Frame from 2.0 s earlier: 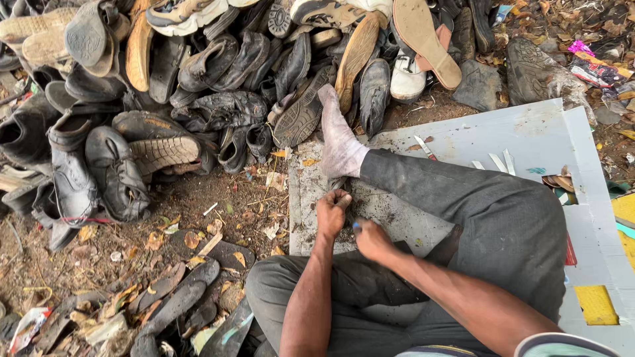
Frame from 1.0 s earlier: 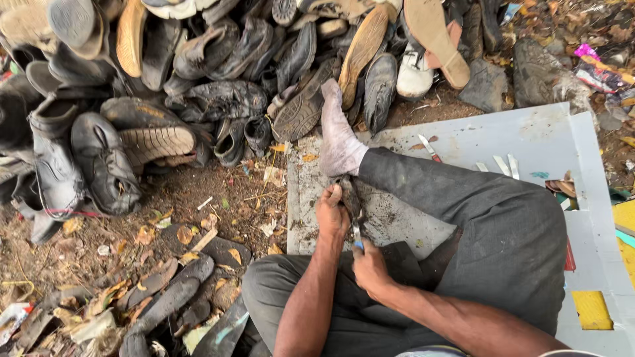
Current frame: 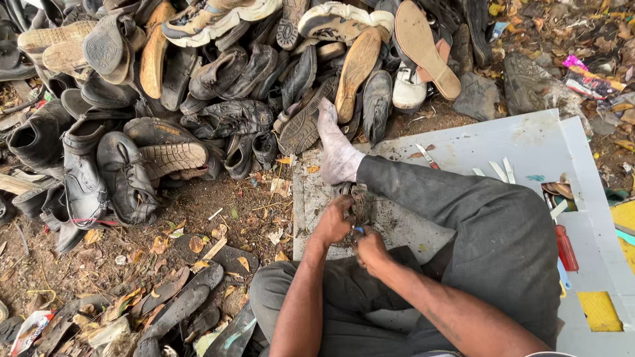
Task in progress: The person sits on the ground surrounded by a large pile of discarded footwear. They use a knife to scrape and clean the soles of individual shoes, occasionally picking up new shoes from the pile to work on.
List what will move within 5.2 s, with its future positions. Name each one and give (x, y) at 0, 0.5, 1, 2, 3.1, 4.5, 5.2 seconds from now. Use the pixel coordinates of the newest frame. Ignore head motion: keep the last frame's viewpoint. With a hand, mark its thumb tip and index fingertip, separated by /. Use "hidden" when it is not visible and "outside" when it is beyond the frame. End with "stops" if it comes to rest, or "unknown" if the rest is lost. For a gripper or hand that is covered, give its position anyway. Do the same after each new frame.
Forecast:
knife with blue handle: (358, 229) (364, 224) (366, 222) (348, 219) (337, 206) (341, 232) (340, 235)
small dark worn shoe: (355, 206) (334, 208) (329, 214) (307, 216) (319, 201) (313, 208) (314, 207)
left hand: (352, 219)/(355, 209) (358, 218)/(354, 216) (359, 216)/(354, 214) (334, 190)/(329, 189) (321, 193)/(318, 192) (313, 197)/(312, 192) (315, 200)/(312, 195)
right hand: (355, 233)/(351, 233) (366, 229)/(365, 227) (368, 227)/(367, 223) (350, 222)/(351, 214) (341, 214)/(338, 201) (347, 238)/(342, 231) (347, 242)/(344, 236)

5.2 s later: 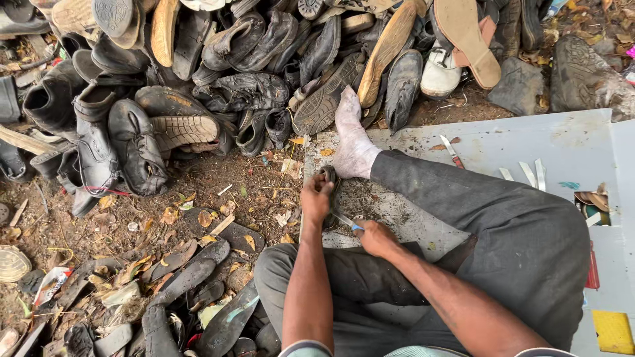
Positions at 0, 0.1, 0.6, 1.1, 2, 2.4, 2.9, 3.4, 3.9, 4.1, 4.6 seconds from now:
knife with blue handle: (350, 223) (350, 224) (351, 219) (354, 225) (345, 197) (354, 212) (354, 223) (360, 234) (365, 253) (361, 231) (355, 227)
left hand: (329, 185)/(326, 180) (325, 193)/(320, 186) (329, 208)/(324, 206) (339, 212)/(333, 210) (335, 204)/(327, 204) (334, 204)/(327, 208) (338, 205)/(330, 205) (342, 204)/(337, 203) (344, 203)/(342, 200) (345, 201)/(349, 201) (342, 198)/(342, 201)
right hand: (356, 231)/(354, 225) (357, 231)/(354, 223) (359, 229)/(355, 219) (362, 236)/(361, 229) (354, 206)/(351, 194) (365, 222)/(359, 216) (361, 233)/(355, 228) (362, 244)/(360, 239) (362, 256)/(364, 240) (362, 243)/(363, 233) (357, 240)/(359, 231)

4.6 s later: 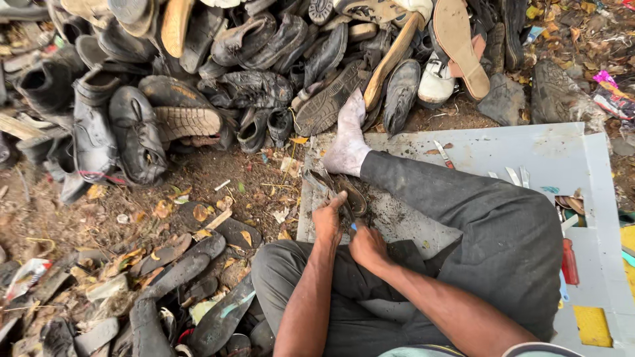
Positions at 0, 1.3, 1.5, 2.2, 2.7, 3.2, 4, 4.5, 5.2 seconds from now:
knife with blue handle: (352, 224) (366, 221) (356, 218) (371, 234) (367, 238) (385, 247) (398, 208) (365, 217) (362, 216)
small dark worn shoe: (332, 192) (324, 201) (324, 205) (304, 221) hidden hidden hidden hidden hidden
small brown shoe sole: hidden (346, 191) (346, 191) (346, 191) (346, 191) (334, 204) (343, 235) hidden hidden
tan sandal with red straps: (187, 123) (187, 123) (187, 123) (187, 123) (187, 123) (187, 123) (187, 123) (187, 123) (236, 161)
left hand: (341, 195)/(341, 198) (330, 223)/(327, 220) (335, 227)/(329, 224) (320, 230)/(315, 226) (252, 251)/(250, 242) (328, 207)/(330, 200) (315, 240)/(329, 240) (165, 140)/(142, 143) (219, 177)/(230, 183)
right hand: (354, 237)/(356, 228) (377, 229)/(362, 211) (364, 224)/(351, 212) (382, 239)/(370, 225) (382, 244)/(371, 231) (398, 256)/(383, 246) (408, 215)/(398, 202) (379, 220)/(369, 209) (375, 218)/(364, 208)

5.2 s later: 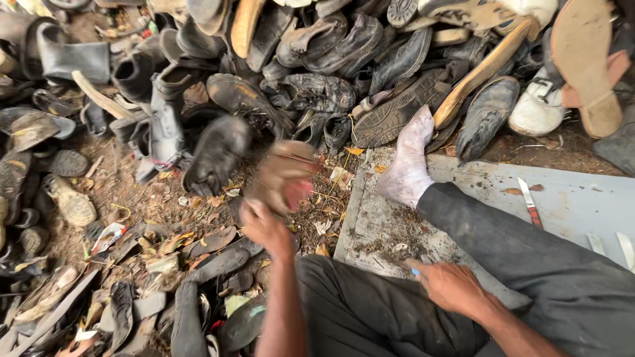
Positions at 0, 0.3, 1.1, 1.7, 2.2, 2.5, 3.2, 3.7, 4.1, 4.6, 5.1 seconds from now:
knife with blue handle: (408, 269) (436, 259) (436, 267) (420, 232) (406, 223) (407, 238) (401, 230) (408, 219) (384, 214) (380, 222) (375, 235)
tan sandal with red straps: (284, 178) (349, 219) (378, 222) (381, 230) stops
left hand: (263, 200)/(273, 205) (340, 237)/(324, 237) (396, 238)/(383, 226) (392, 216)/(395, 212) (389, 216)/(391, 212) (388, 219)/(388, 218) (384, 213)/(374, 204) (372, 202)/(370, 205) (357, 198)/(356, 196) (355, 201)/(354, 198) (348, 203)/(350, 200)
right hand: (422, 276)/(411, 259) (449, 276)/(443, 252) (452, 283)/(446, 259) (426, 248)/(424, 234) (412, 230)/(409, 217) (413, 250)/(410, 234) (409, 243)/(407, 226) (413, 236)/(415, 217) (392, 223)/(390, 209) (391, 236)/(385, 219) (384, 246)/(378, 230)

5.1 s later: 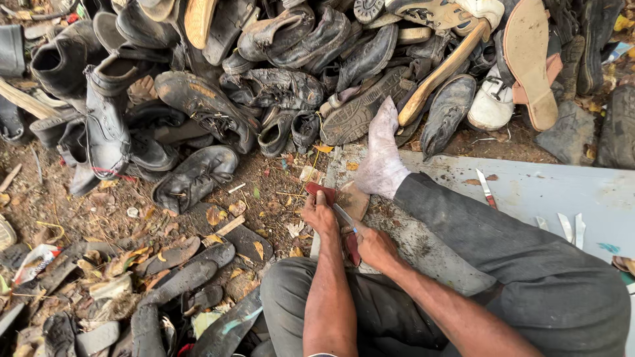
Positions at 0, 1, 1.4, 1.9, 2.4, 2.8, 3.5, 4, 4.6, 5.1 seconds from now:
knife with blue handle: (350, 222) (409, 227) (405, 229) (387, 221) (389, 228) (398, 242) (376, 229) (356, 217) (369, 272) (387, 262)
tan sandal with red straps: (350, 216) (355, 213) (366, 219) (370, 215) (367, 215) (370, 214) (361, 211) (363, 209) (364, 216) (364, 216)
red sandal strap piece: (320, 192) (304, 192) (304, 192) (304, 192) (304, 192) (304, 192) (304, 192) (304, 192) (304, 192) (316, 175)
dark red sandal strap piece: hidden hidden hidden hidden hidden hidden (336, 216) (331, 209) (279, 214) (311, 188)
left hand: (320, 193)/(322, 190) (379, 242)/(358, 214) (376, 222)/(364, 205) (370, 215)/(365, 198) (364, 212)/(362, 196) (360, 214)/(359, 198) (321, 204)/(320, 203) (339, 213)/(331, 209) (298, 207)/(290, 211) (327, 194)/(315, 190)
right hand: (360, 232)/(353, 217) (417, 243)/(415, 223) (416, 247)/(416, 229) (394, 232)/(388, 215) (401, 239)/(392, 223) (408, 252)/(394, 231) (389, 243)/(384, 228) (373, 235)/(362, 216) (381, 273)/(370, 256) (401, 275)/(393, 257)

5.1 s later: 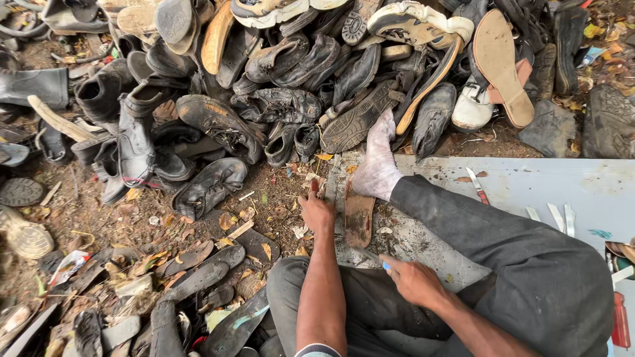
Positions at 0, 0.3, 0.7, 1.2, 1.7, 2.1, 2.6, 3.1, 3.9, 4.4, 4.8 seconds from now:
knife with blue handle: (377, 261) (381, 247) (384, 235) (401, 231) (376, 232) (370, 230) (390, 217) (399, 231) (385, 232) (382, 232) (363, 220)
red sandal strap piece: (314, 187) (241, 229) hidden hidden hidden hidden hidden hidden hidden hidden hidden
dark red sandal strap piece: (309, 198) (259, 236) hidden hidden hidden hidden hidden hidden hidden hidden hidden
black lace-up shoe: (209, 187) (209, 187) (209, 187) (209, 187) (209, 187) (214, 185) (329, 216) (356, 209) (362, 211) stops
left hand: (323, 203)/(312, 201) (265, 223)/(261, 223) (285, 257)/(257, 258) (351, 257)/(329, 233) (155, 194)/(133, 201) (219, 205)/(202, 194) (325, 223)/(318, 221) (357, 229)/(349, 213) (359, 230)/(350, 227) (366, 231)/(362, 224) (362, 230)/(361, 224)
right hand: (390, 271)/(383, 256) (390, 256)/(385, 241) (395, 249)/(392, 234) (412, 249)/(409, 230) (385, 245)/(383, 228) (379, 243)/(378, 228) (396, 237)/(396, 219) (405, 245)/(405, 228) (393, 246)/(392, 233) (392, 244)/(393, 235) (380, 235)/(381, 237)

